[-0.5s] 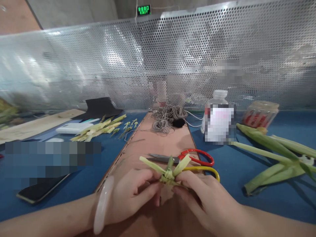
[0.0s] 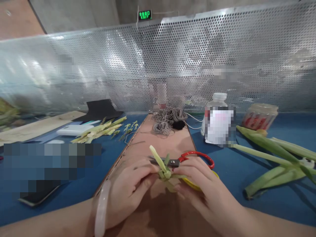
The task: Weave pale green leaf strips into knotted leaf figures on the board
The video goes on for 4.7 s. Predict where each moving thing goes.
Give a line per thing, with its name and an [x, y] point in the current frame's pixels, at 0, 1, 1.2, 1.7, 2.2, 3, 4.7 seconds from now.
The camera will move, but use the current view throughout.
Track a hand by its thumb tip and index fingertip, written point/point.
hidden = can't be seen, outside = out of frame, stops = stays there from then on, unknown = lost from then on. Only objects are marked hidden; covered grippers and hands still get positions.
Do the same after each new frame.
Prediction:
knotted pale green leaf figure: [166, 174] [169, 176] [168, 170] [174, 190] [174, 188] [175, 172] [167, 192]
left hand: [152, 176]/[160, 174] [158, 178]/[160, 185] [158, 172]/[162, 176] [166, 187]/[165, 197] [169, 183]/[159, 202] [173, 184]/[172, 179] [152, 195]/[159, 195]
right hand: [181, 183]/[173, 172] [186, 173]/[191, 191] [185, 170]/[182, 177] [170, 200]/[168, 186] [175, 191]/[169, 188] [174, 178]/[171, 161] [180, 201]/[173, 192]

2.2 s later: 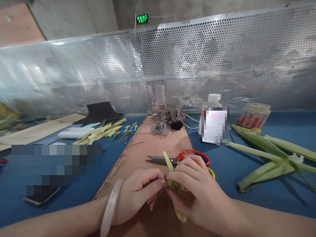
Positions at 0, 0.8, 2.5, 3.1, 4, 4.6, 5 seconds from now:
knotted pale green leaf figure: [171, 183] [172, 169] [165, 188] [165, 189] [162, 205] [159, 197] [156, 197]
left hand: [167, 179]/[158, 197] [170, 180]/[170, 176] [151, 191]/[158, 191] [153, 196]/[161, 182] [159, 214]/[160, 197] [168, 213]/[158, 202] [162, 206]/[156, 201]
right hand: [172, 186]/[167, 183] [171, 174]/[169, 159] [176, 195]/[170, 188] [180, 200]/[180, 207] [180, 215]/[168, 208] [175, 209]/[176, 216] [182, 214]/[182, 222]

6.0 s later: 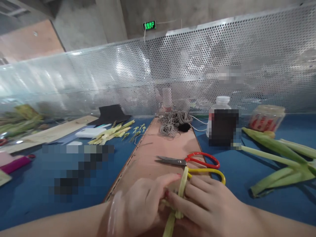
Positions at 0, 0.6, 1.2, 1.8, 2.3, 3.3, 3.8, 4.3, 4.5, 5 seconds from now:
knotted pale green leaf figure: [178, 209] [177, 209] [171, 195] [174, 187] [180, 195] [180, 202] [174, 198] stops
green corn husk with long leaves: [292, 165] [292, 165] [292, 165] [292, 165] [292, 165] [301, 156] [250, 147] stops
left hand: [170, 200]/[174, 179] [172, 211]/[176, 196] [170, 200]/[170, 193] [159, 178]/[173, 167] [155, 182]/[173, 172] [157, 182]/[171, 175] [108, 128]/[107, 128] [96, 145]/[88, 142] [99, 136]/[91, 138] [83, 118]/[87, 126]
right hand: [178, 216]/[167, 195] [188, 217]/[173, 202] [186, 203]/[173, 191] [186, 200]/[175, 201] [186, 219]/[182, 210] outside [211, 185]/[193, 181] [205, 173]/[193, 169] [204, 173]/[192, 170] [203, 173]/[191, 170]

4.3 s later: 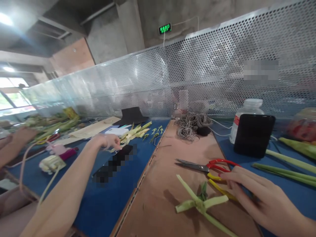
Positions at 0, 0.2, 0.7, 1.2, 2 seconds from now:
left hand: [122, 144]/[116, 141] [125, 137]/[119, 138] [114, 121]/[115, 127] [133, 135]/[126, 138] [126, 135]/[122, 136]

